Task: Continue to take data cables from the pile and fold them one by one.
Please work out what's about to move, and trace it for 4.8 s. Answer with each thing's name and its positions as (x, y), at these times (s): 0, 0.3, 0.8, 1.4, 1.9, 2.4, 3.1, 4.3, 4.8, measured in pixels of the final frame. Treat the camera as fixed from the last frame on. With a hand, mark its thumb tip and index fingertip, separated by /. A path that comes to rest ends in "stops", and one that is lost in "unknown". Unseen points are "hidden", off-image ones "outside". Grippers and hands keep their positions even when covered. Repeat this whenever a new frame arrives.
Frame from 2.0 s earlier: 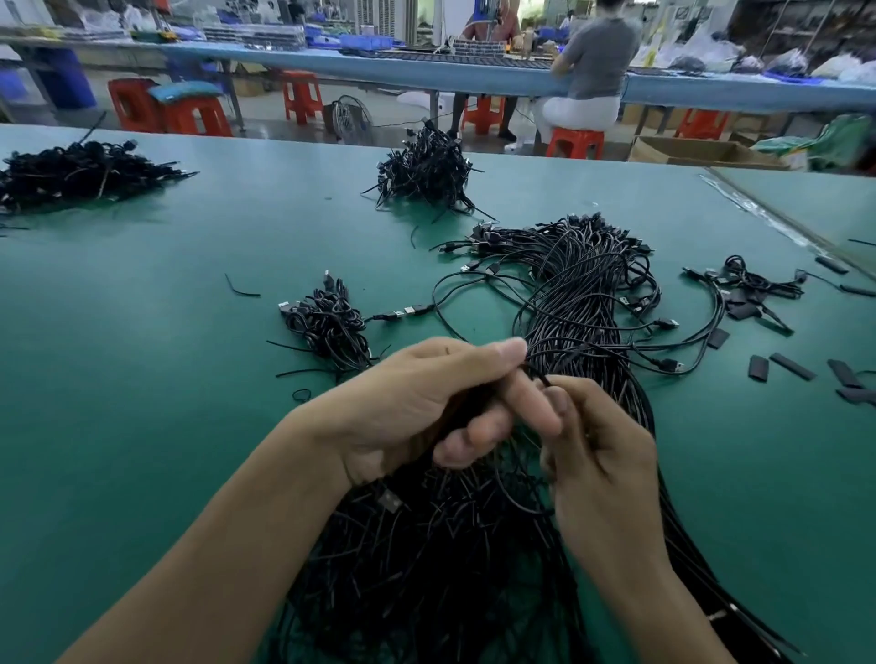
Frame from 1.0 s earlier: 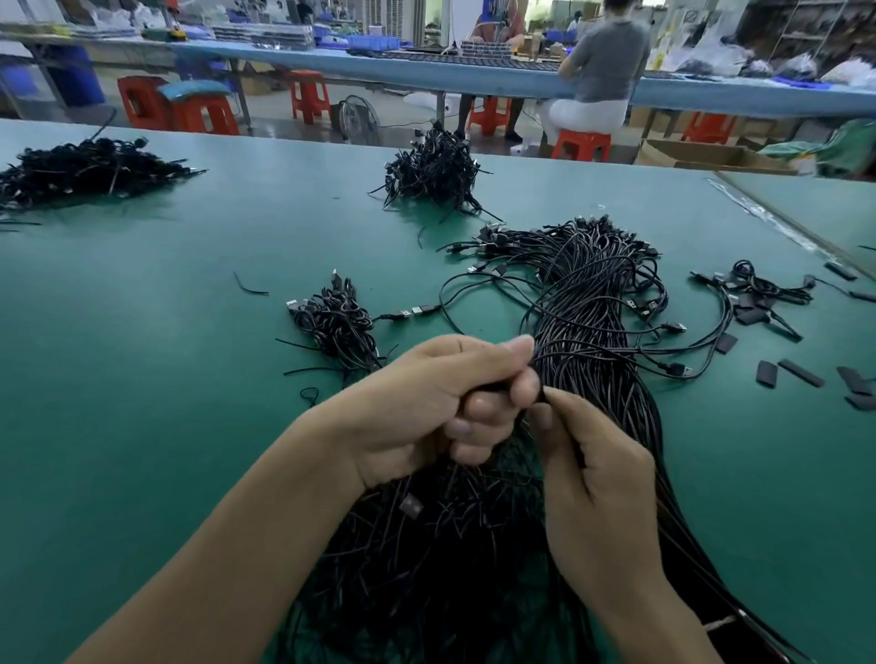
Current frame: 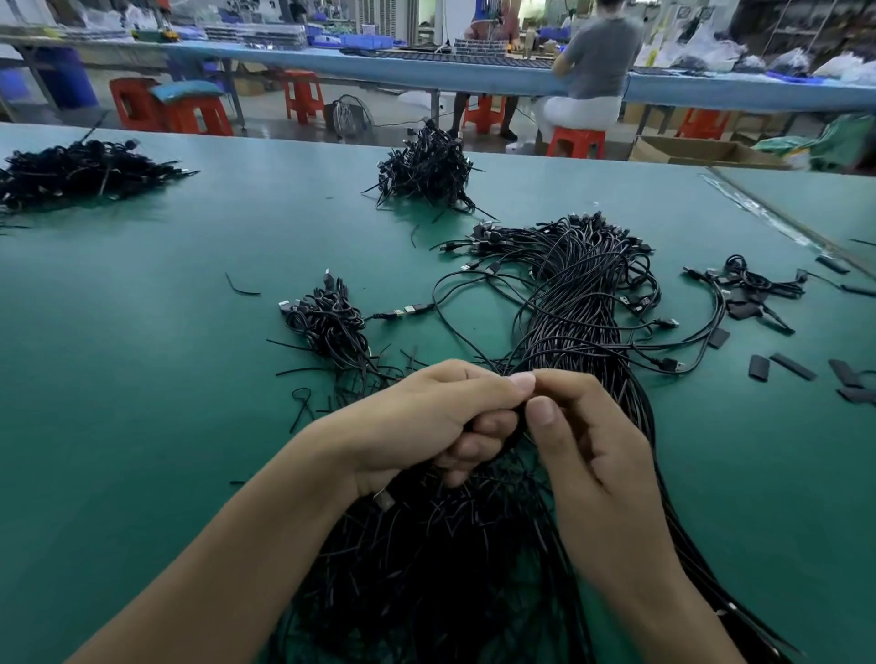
black USB data cable: (509, 422) (505, 425) (512, 431) (507, 432) (463, 346) (461, 340) (548, 408) (514, 395) (492, 418)
left hand: (540, 376)/(487, 433) (528, 384)/(483, 435) (531, 373)/(526, 435) (530, 360)/(512, 442) (465, 304)/(421, 377) (452, 295)/(413, 372) (542, 356)/(556, 398) (507, 355)/(461, 411) (499, 413)/(488, 430)
right hand: (535, 398)/(516, 372) (519, 403)/(500, 411) (523, 405)/(513, 417) (533, 398)/(532, 396) (455, 467)/(482, 488) (474, 447)/(478, 472) (518, 405)/(512, 382) (516, 421)/(506, 408) (512, 418)/(502, 408)

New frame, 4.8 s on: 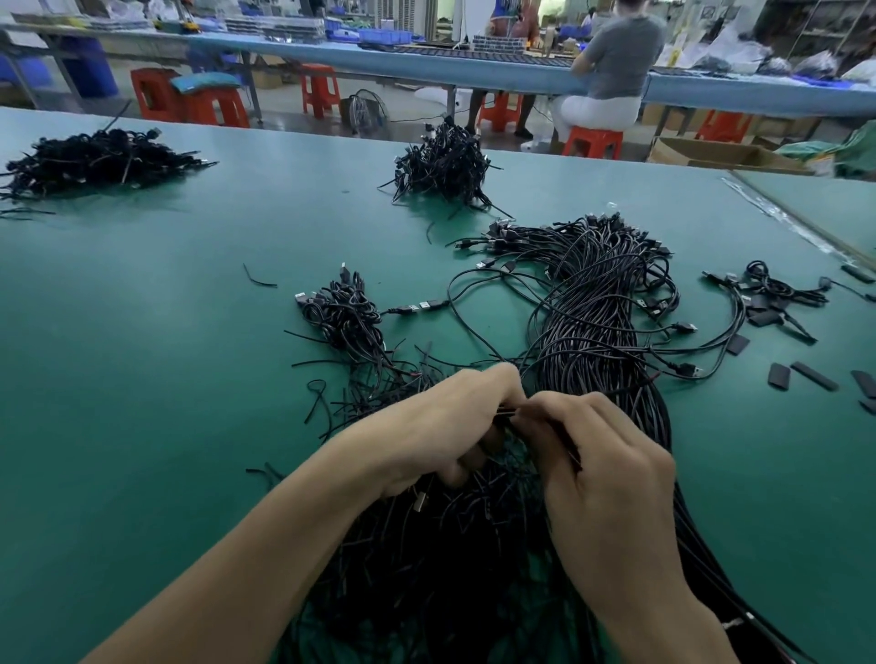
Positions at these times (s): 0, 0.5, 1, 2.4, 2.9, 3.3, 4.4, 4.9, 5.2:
black USB data cable: (509, 416) (514, 439) (507, 443) (596, 364) (575, 394) (566, 392) (561, 449) (557, 392) (554, 385)
left hand: (516, 412)/(505, 428) (519, 468)/(501, 477) (505, 457)/(488, 469) (582, 350)/(597, 336) (569, 435)/(561, 439) (583, 425)/(540, 396) (561, 469)/(592, 430) (539, 395)/(533, 438) (559, 378)/(565, 405)
right hand: (529, 417)/(520, 406) (506, 438)/(508, 379) (515, 429)/(506, 433) (564, 398)/(543, 427) (585, 382)/(574, 405) (580, 393)/(572, 406) (581, 394)/(566, 417) (575, 387)/(564, 406) (561, 397)/(548, 412)

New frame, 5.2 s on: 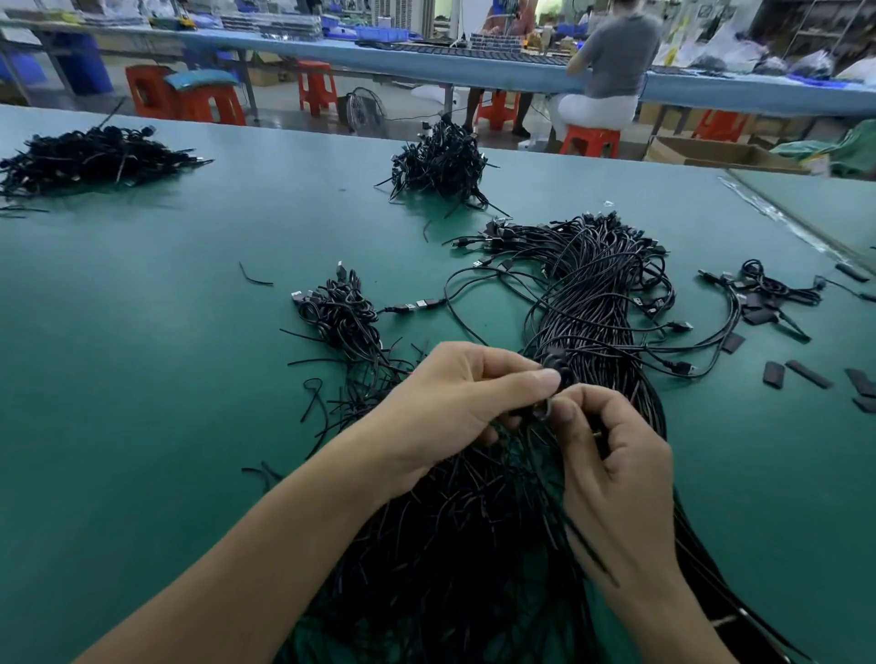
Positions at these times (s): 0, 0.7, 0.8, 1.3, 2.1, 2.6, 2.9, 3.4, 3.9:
black USB data cable: (550, 383) (441, 301) (397, 289) (367, 283) hidden hidden hidden hidden hidden
black USB data cable: hidden hidden hidden hidden (399, 322) (438, 317) (459, 366) (507, 299) (569, 348)
left hand: (554, 376)/(561, 403) (448, 299)/(424, 277) (406, 281)/(384, 273) (378, 289)/(380, 284) (454, 353)/(473, 306) (318, 199)/(331, 227) (465, 257)/(446, 313) (453, 273)/(445, 318) (549, 363)/(492, 452)
right hand: (557, 396)/(543, 411) (565, 401)/(553, 423) (551, 420)/(544, 411) (522, 375)/(537, 386) (434, 331)/(391, 316) (591, 339)/(606, 395) (535, 327)/(515, 326) (602, 309)/(561, 353) (667, 329)/(620, 360)

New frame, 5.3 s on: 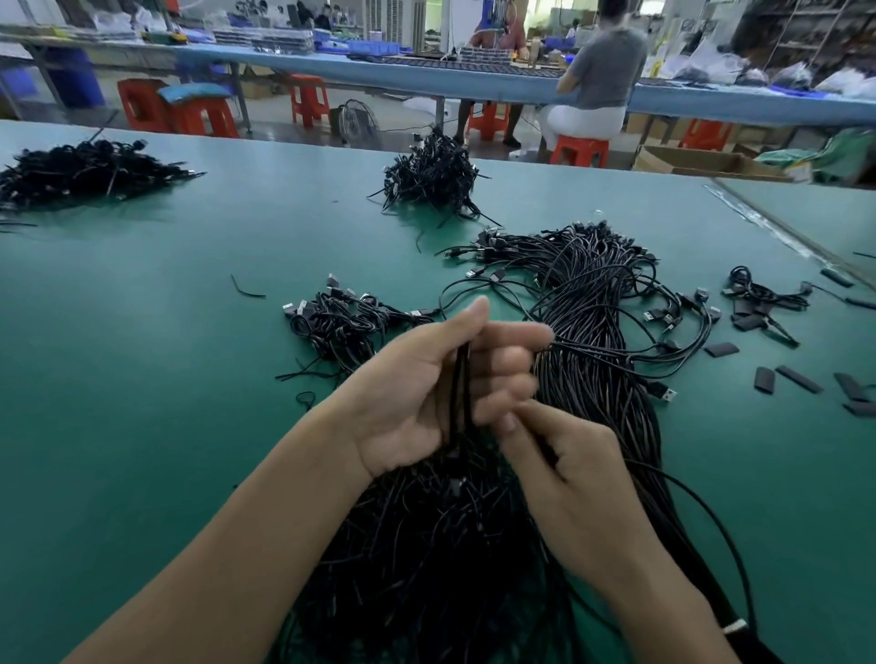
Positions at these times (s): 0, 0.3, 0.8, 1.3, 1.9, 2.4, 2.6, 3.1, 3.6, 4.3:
black USB data cable: (461, 390) (491, 405) (481, 390) (453, 348) (478, 414) (514, 416) (504, 423) (516, 409) (469, 346) (459, 344)
left hand: (495, 299)/(555, 340) (511, 326)/(544, 364) (529, 333)/(484, 402) (467, 289)/(502, 315) (530, 370)/(470, 420) (536, 359)/(511, 435) (536, 371)/(537, 428) (535, 341)/(493, 438) (473, 300)/(415, 370) (456, 297)/(417, 365)
right hand: (495, 409)/(484, 447) (500, 415)/(490, 427) (534, 386)/(510, 397) (489, 415)/(492, 450) (516, 402)/(518, 410) (530, 396)/(525, 404) (527, 396)/(527, 394) (536, 386)/(536, 384) (511, 492)/(473, 481) (497, 471)/(487, 469)

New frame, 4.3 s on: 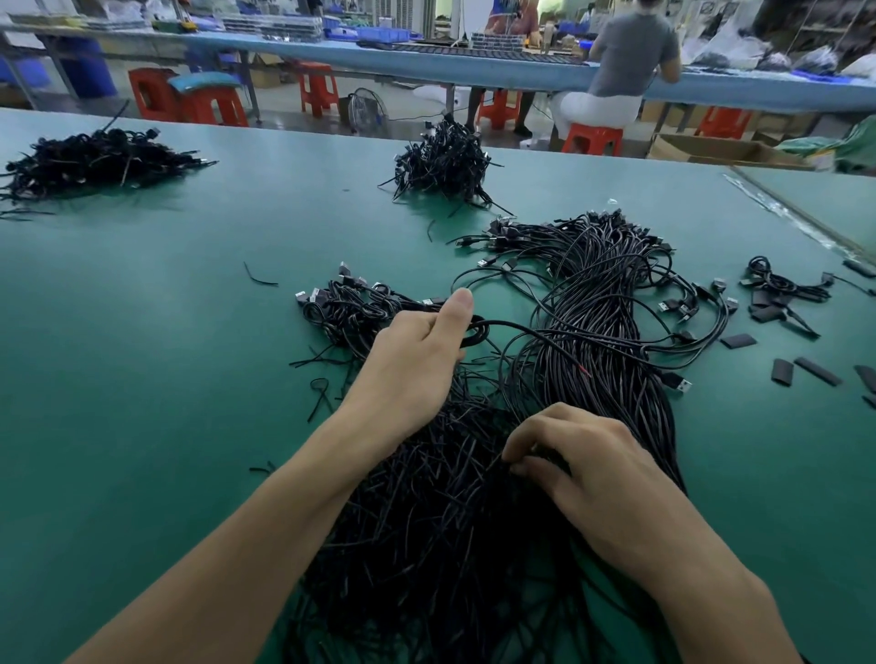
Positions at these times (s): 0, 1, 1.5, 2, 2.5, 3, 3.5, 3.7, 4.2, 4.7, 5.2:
black USB data cable: (474, 331) (538, 379) (525, 374) (503, 398) (508, 419) (510, 418) (515, 422) (515, 408) (522, 403) (521, 414) (575, 379)
left hand: (470, 284)/(431, 352) (546, 328)/(523, 381) (519, 326)/(475, 405) (586, 442)/(501, 455) (517, 463)/(492, 456) (530, 467)/(494, 453) (532, 409)/(510, 432) (526, 392)/(513, 411) (532, 377)/(537, 421) (536, 381)/(544, 421) (539, 367)/(589, 353)
right hand: (510, 458)/(500, 456) (521, 389)/(548, 369) (524, 407)/(523, 441) (513, 401)/(516, 361) (504, 423)/(496, 360) (506, 426)/(500, 399) (531, 409)/(519, 402) (552, 393)/(540, 391) (545, 390)/(532, 389) (548, 389)/(536, 396) (566, 377)/(555, 388)

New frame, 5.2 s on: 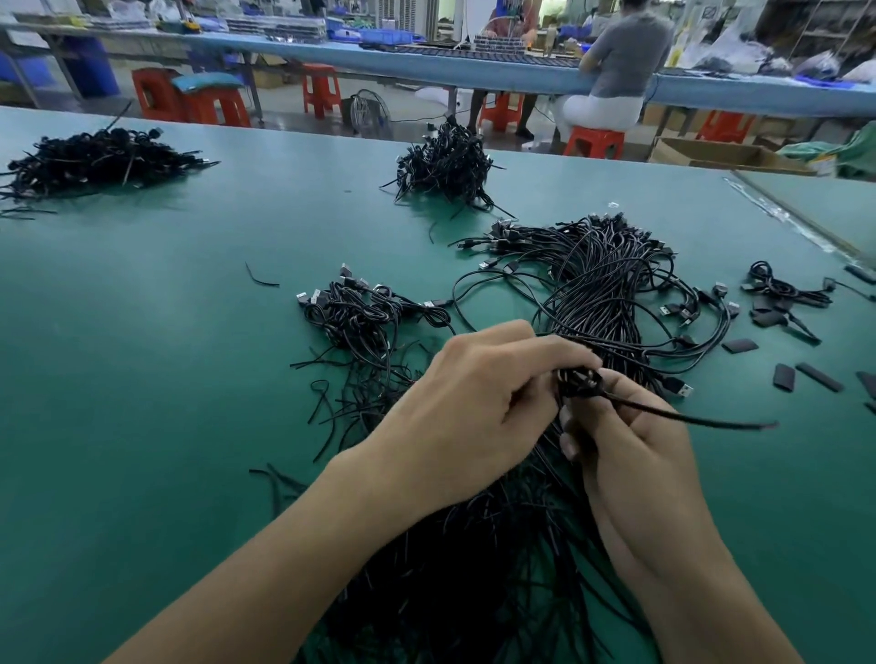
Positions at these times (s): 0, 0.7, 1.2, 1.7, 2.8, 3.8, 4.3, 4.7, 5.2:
black USB data cable: (578, 383) (542, 370) (562, 367) (544, 374) (540, 375) (537, 324) (374, 289) (370, 303) hidden
left hand: (541, 371)/(591, 357) (519, 358)/(536, 353) (542, 410)/(561, 409) (542, 329)/(524, 390) (566, 369)/(547, 396) (513, 359)/(528, 351) (408, 305)/(397, 287) (466, 335)/(508, 342) (483, 293)/(487, 298)
right hand: (568, 381)/(557, 393) (534, 387)/(529, 417) (567, 379)/(554, 397) (543, 387)/(529, 398) (543, 394)/(521, 391) (575, 373)/(565, 381) (513, 428)/(519, 425) (528, 422)/(530, 431) (573, 379)/(559, 389)

